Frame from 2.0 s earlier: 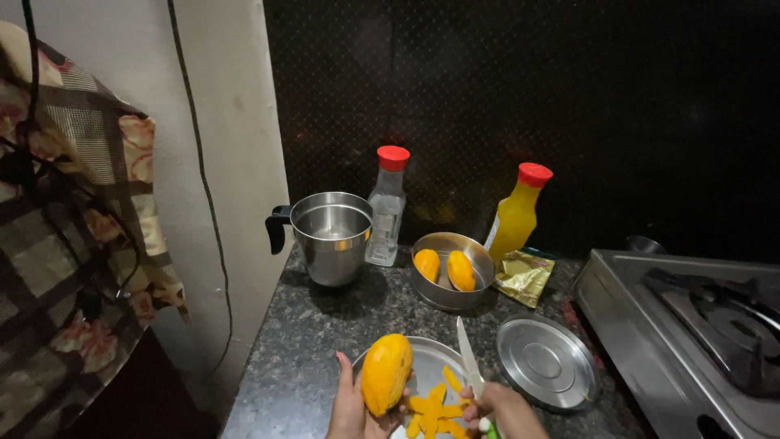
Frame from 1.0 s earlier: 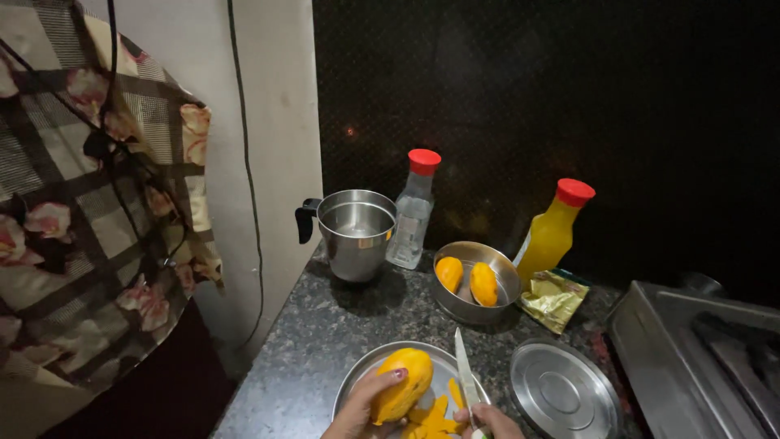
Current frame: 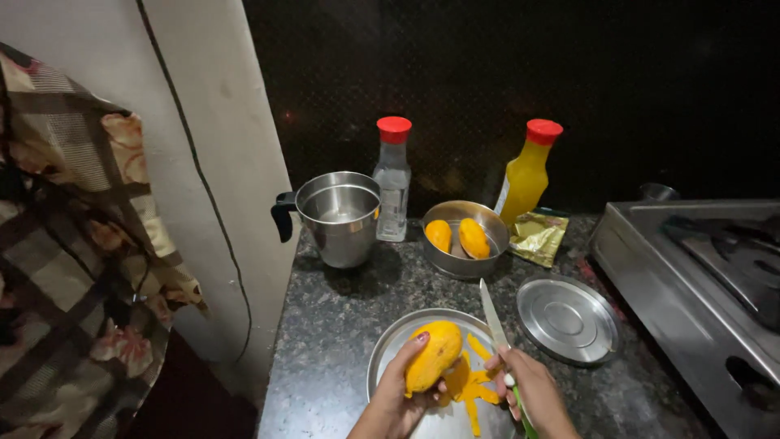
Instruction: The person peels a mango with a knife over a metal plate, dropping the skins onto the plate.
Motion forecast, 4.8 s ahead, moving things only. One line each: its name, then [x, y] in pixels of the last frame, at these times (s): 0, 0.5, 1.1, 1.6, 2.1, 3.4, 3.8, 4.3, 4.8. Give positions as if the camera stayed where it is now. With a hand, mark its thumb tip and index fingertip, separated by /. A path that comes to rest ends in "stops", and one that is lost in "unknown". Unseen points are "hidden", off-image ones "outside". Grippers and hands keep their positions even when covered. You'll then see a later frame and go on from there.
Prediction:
yellow mango: [433, 355] [437, 363] [444, 368] [439, 364] [439, 362] [439, 365] [438, 363] [435, 360] [433, 357]
green-handled knife: [502, 348] [491, 361] [486, 349] [473, 344] [469, 344] [467, 345] [465, 341] [460, 341] [460, 332]
left hand: [420, 338]/[442, 346] [426, 341]/[444, 346] [435, 345]/[453, 352] [430, 338]/[459, 354] [430, 336]/[455, 353] [429, 339]/[454, 351] [427, 342]/[436, 344] [427, 340]/[439, 339] [425, 338]/[436, 337]
right hand: [508, 348]/[491, 369] [498, 360]/[490, 387] [471, 377]/[479, 376] [449, 373]/[462, 357] [452, 369]/[464, 369] [452, 372]/[451, 371] [447, 368]/[443, 367] [447, 364]/[448, 368] [436, 355]/[454, 346]

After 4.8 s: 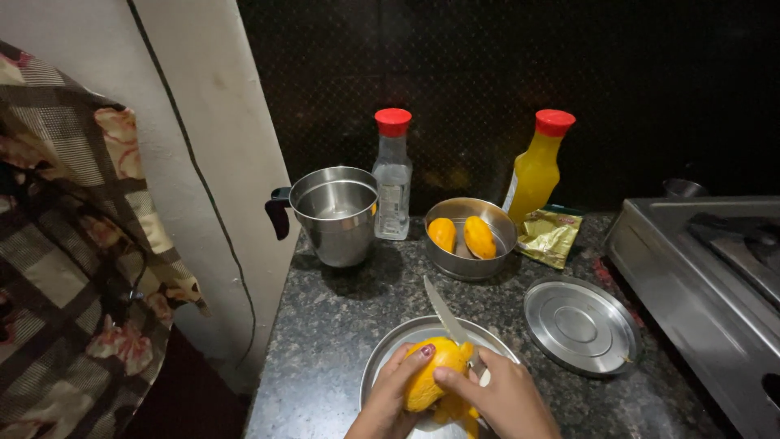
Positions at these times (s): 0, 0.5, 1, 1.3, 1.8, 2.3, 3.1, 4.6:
yellow mango: [434, 371] [432, 370] [431, 370] [429, 370] [424, 371] [420, 373] [420, 365] [417, 358]
green-handled knife: [463, 343] [461, 344] [459, 344] [459, 345] [455, 349] [452, 354] stops
left hand: [424, 349]/[437, 348] [423, 350]/[433, 345] [425, 350]/[432, 345] [423, 349]/[429, 347] [394, 336]/[434, 342] [385, 332]/[435, 343] [378, 329]/[430, 344] [365, 329]/[426, 336]
right hand: [436, 369]/[457, 358] [432, 370]/[463, 375] [433, 366]/[456, 364] [439, 365]/[463, 366] [439, 368]/[467, 377] [424, 391]/[465, 377] [421, 380]/[464, 382] [416, 391]/[462, 379]

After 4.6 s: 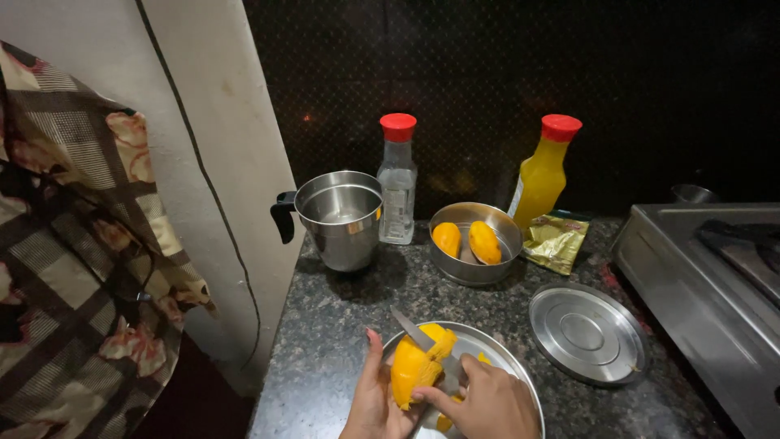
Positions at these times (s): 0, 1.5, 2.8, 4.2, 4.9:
left hand: [367, 333]/[428, 341] [371, 333]/[434, 338] [362, 332]/[429, 340] [351, 333]/[425, 338] [350, 332]/[426, 335]
right hand: [417, 396]/[464, 385] [425, 385]/[472, 371] [422, 397]/[469, 387] [417, 398]/[454, 384] [418, 395]/[456, 378]

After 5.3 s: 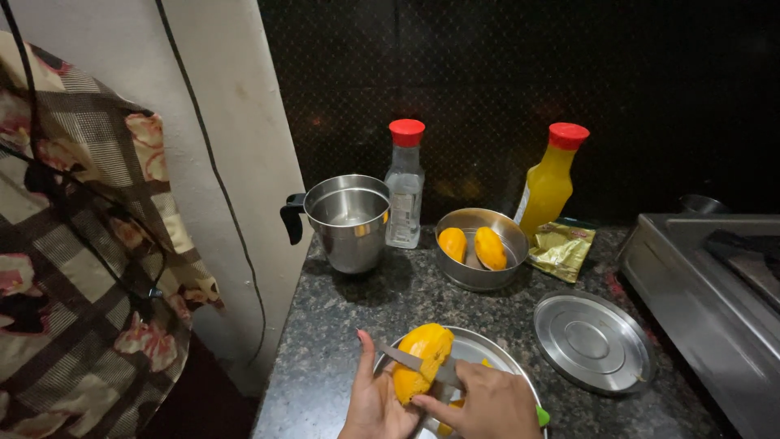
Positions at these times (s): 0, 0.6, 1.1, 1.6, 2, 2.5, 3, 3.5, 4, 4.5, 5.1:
yellow mango: [420, 362] [419, 359] [421, 359] [421, 355] [426, 354] [422, 355] [420, 354] [409, 352] [408, 356] [408, 353] [416, 354]
green-handled knife: [446, 374] [440, 372] [438, 380] [436, 383] [444, 379] [442, 391] [452, 396] [460, 366] [476, 372] [494, 358] [495, 339]
strip of mango peel: hidden hidden hidden hidden hidden [437, 383] [446, 391] [452, 365] [472, 370] [486, 348] [497, 377]
left hand: [356, 333]/[428, 337] [354, 334]/[427, 336] [348, 333]/[425, 341] [337, 334]/[424, 337] [348, 336]/[430, 336] [345, 337]/[434, 342] [355, 327]/[436, 340] [347, 325]/[422, 329] [358, 328]/[419, 330] [417, 352]/[418, 338] [419, 346]/[426, 342]
right hand: [420, 401]/[457, 384] [413, 395]/[457, 384] [416, 397]/[455, 389] [414, 403]/[453, 388] [419, 401]/[463, 382] [425, 408]/[468, 393] [438, 412]/[481, 409] [467, 353]/[496, 407] [460, 387]/[506, 403] [479, 366]/[511, 377] [487, 344]/[523, 363]

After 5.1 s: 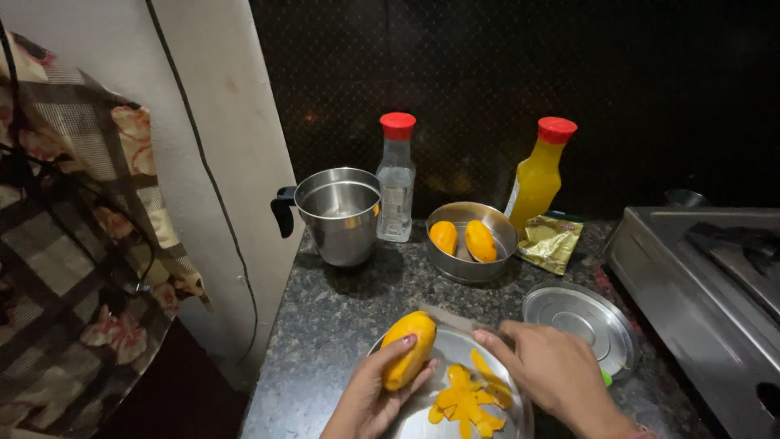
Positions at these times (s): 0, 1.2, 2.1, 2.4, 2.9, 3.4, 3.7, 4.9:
yellow mango: [407, 349] [417, 374] [419, 371] [418, 368] [424, 363] [425, 357] [426, 353] [424, 348]
green-handled knife: [484, 333] [454, 341] [454, 346] [454, 345] [453, 335] [451, 333] [453, 330] [456, 327]
left hand: [409, 340]/[417, 337] [407, 340]/[443, 359] [409, 336]/[438, 351] [408, 334]/[434, 350] [410, 329]/[434, 342] [410, 327]/[431, 334] [411, 326]/[422, 336] [417, 322]/[420, 333]
right hand: [476, 337]/[512, 356] [437, 368]/[441, 349] [431, 365]/[435, 364] [432, 362]/[444, 370] [430, 350]/[443, 356] [439, 350]/[448, 362] [430, 349]/[452, 366] [432, 344]/[451, 357]

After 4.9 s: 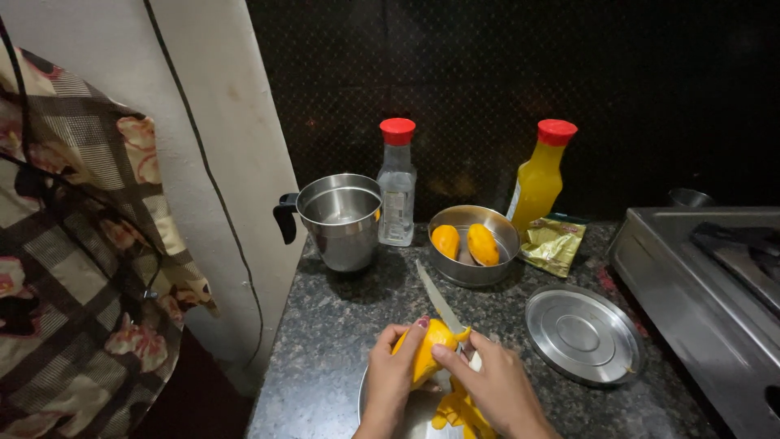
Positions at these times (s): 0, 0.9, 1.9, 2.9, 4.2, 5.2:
yellow mango: [427, 351] [427, 349] [431, 350] [435, 343] [427, 338] [423, 332]
left hand: [419, 325]/[422, 336] [419, 322]/[422, 334] [419, 319]/[424, 331] [423, 309]/[442, 316] [397, 308]/[427, 316] [401, 301]/[427, 312]
right hand: [434, 347]/[454, 360] [434, 353]/[457, 353] [436, 358]/[465, 346] [439, 345]/[466, 343] [456, 338]/[477, 331] [427, 353]/[459, 339]

